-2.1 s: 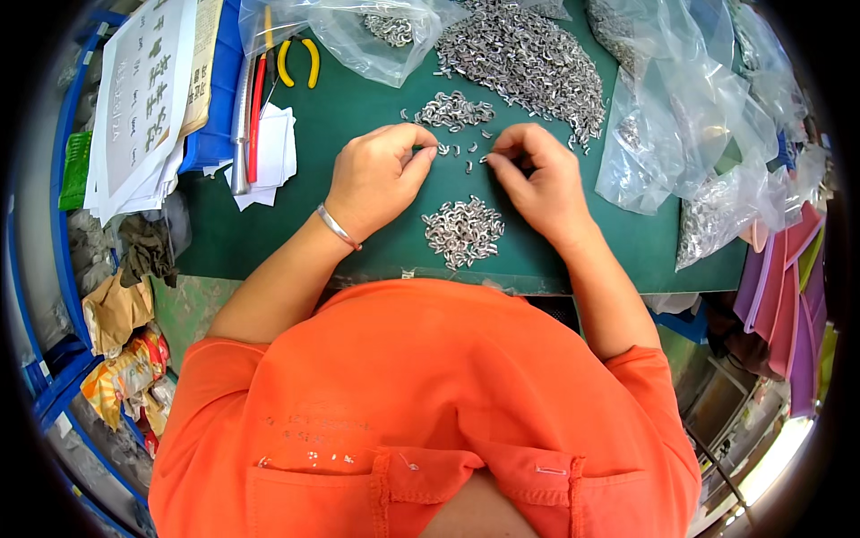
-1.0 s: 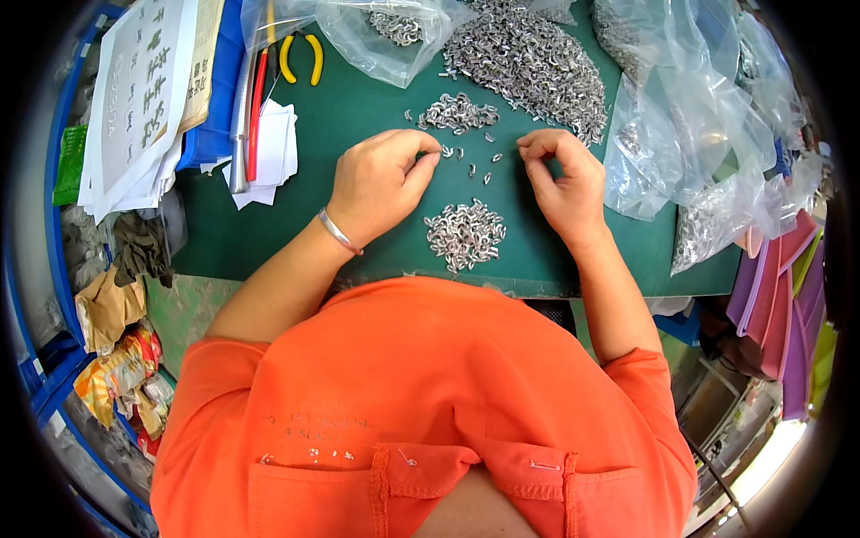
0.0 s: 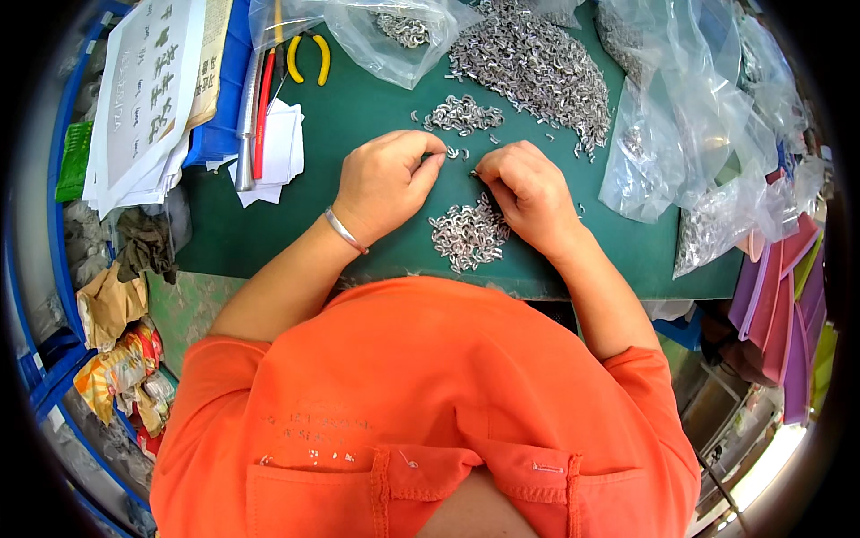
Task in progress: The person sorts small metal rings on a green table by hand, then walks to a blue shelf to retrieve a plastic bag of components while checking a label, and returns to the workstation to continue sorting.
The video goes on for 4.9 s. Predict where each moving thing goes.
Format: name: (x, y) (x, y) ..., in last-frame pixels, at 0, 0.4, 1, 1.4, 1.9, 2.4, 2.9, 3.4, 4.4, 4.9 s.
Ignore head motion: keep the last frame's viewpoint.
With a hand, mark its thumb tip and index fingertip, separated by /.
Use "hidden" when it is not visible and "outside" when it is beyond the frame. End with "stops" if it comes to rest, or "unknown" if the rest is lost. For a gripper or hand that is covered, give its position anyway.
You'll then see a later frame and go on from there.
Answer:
right hand: (491, 177)/(491, 175) (502, 189)/(505, 186) (510, 199)/(508, 196) (505, 180)/(510, 178) (506, 166)/(504, 158) (511, 153)/(515, 144) (474, 159)/(476, 156) (488, 156)/(490, 149) (462, 170)/(466, 160) (462, 184)/(458, 176)

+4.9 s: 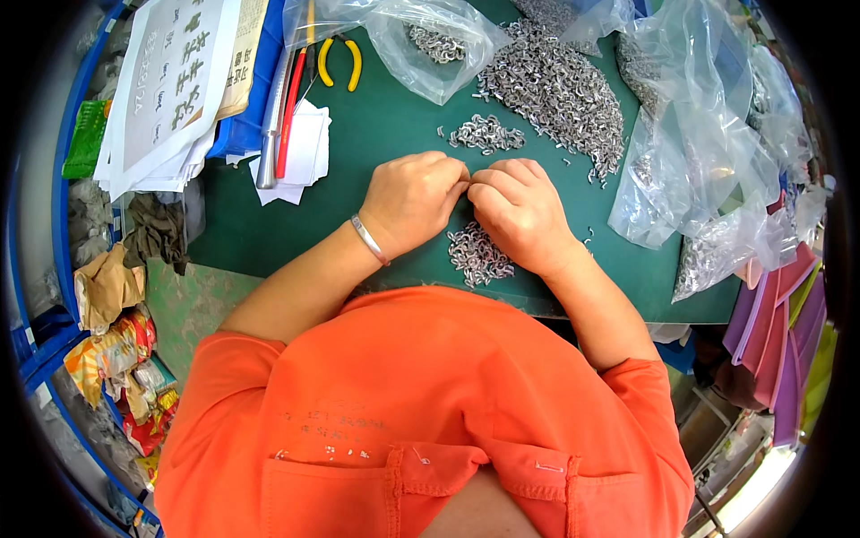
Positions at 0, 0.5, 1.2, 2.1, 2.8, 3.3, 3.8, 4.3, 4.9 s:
left hand: (459, 182)/(459, 178) (461, 186)/(461, 176) (471, 171)/(469, 165) (438, 154)/(440, 146) (466, 179)/(461, 171) (466, 173)/(453, 171) (445, 160)/(437, 155) (425, 140)/(421, 125) (456, 164)/(457, 157)
right hand: (481, 201)/(478, 193) (496, 176)/(498, 169) (496, 175)/(502, 170) (500, 184)/(500, 176) (491, 169)/(486, 162) (514, 169)/(518, 162) (518, 210)/(497, 200) (502, 222)/(480, 219) (522, 180)/(506, 160)

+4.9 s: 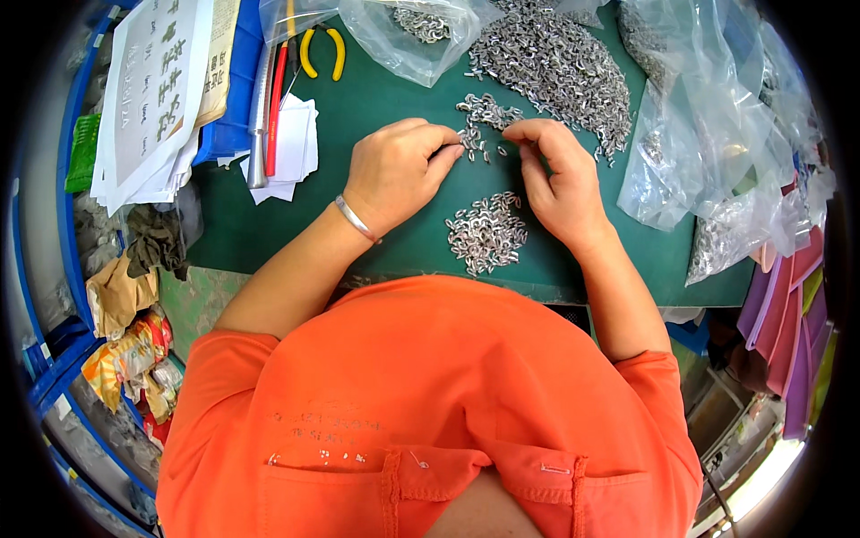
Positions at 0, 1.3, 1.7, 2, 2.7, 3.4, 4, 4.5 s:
left hand: (453, 149)/(454, 141) (335, 213)/(333, 209) (310, 195)/(311, 179) (242, 231)/(238, 202) (82, 278)/(81, 251) (207, 377)/(211, 374) (303, 450)/(311, 450) (210, 406)/(216, 405)
right hand: (524, 162)/(505, 143) (523, 162)/(513, 156) (481, 151)/(462, 144) (293, 226)/(275, 229) outside (122, 163)/(136, 169) (184, 233)/(187, 225) (155, 215)/(161, 211)

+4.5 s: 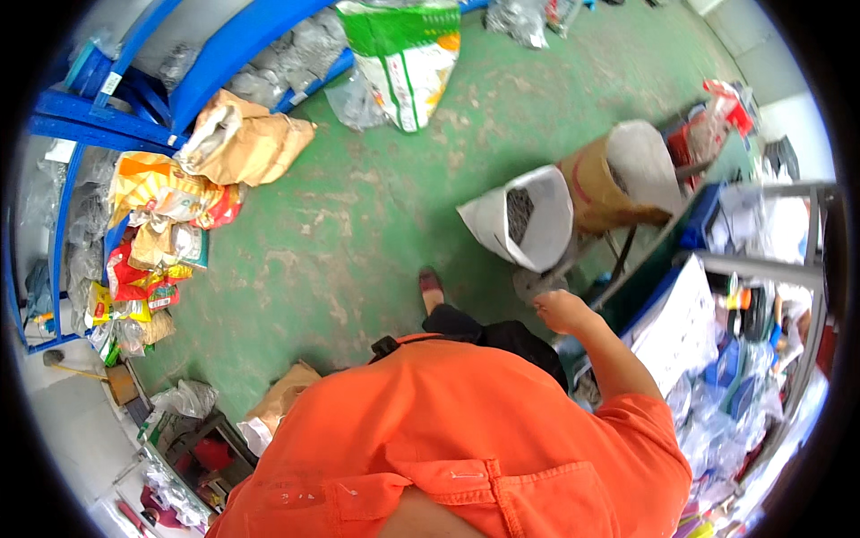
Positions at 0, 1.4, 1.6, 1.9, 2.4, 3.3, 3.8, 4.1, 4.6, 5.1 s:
left hand: (304, 384)/(307, 385) (400, 55)/(397, 61) outside outside unknown
right hand: (542, 311)/(538, 305) outside outside outside outside outside outside stops

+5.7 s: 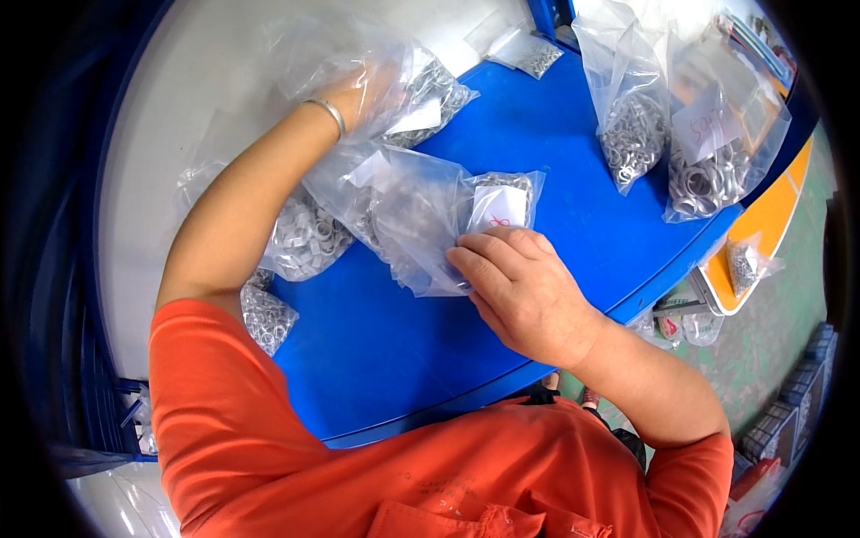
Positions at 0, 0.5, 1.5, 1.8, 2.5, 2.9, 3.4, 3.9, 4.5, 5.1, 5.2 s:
white paper label slip: hidden hidden hidden hidden hidden hidden hidden hidden (510, 68) (510, 150) (505, 147)
small clear bag of metal parts with red-marked label: (489, 216) (489, 218) (492, 219) (490, 236) stops
large clear bag of metal rings: (383, 81) (384, 74) (395, 78) (396, 73) (379, 74) (372, 62) (393, 60) (368, 76) (388, 77) (362, 86) (362, 86)
left hand: (405, 101)/(390, 81) (355, 68)/(365, 64) (373, 54)/(369, 56) (372, 47)/(370, 53) (366, 47)/(372, 39) (358, 56)/(356, 51) (361, 55)/(371, 54) (353, 49)/(352, 45) (374, 65)/(372, 69) (478, 151)/(476, 149) unknown

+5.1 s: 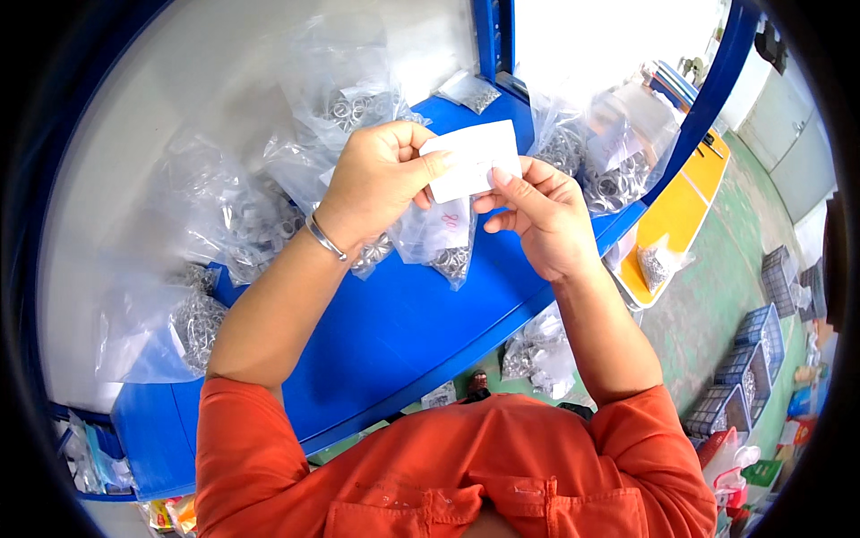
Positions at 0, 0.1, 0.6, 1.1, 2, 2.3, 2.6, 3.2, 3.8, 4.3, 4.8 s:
white paper label slip: (470, 160) (466, 158) (473, 163) (468, 189) (471, 187) (471, 184) (473, 184) (466, 190) (470, 189) stops
right hand: (497, 169)/(483, 166) (507, 171)/(493, 167) (516, 180)/(506, 175) (509, 190)/(504, 184) (506, 191)/(493, 191) (504, 189)/(493, 191) (504, 189)/(493, 189) (489, 201)/(483, 200) (483, 205)/(480, 202) (492, 200)/(489, 205) (495, 195)/(488, 200)

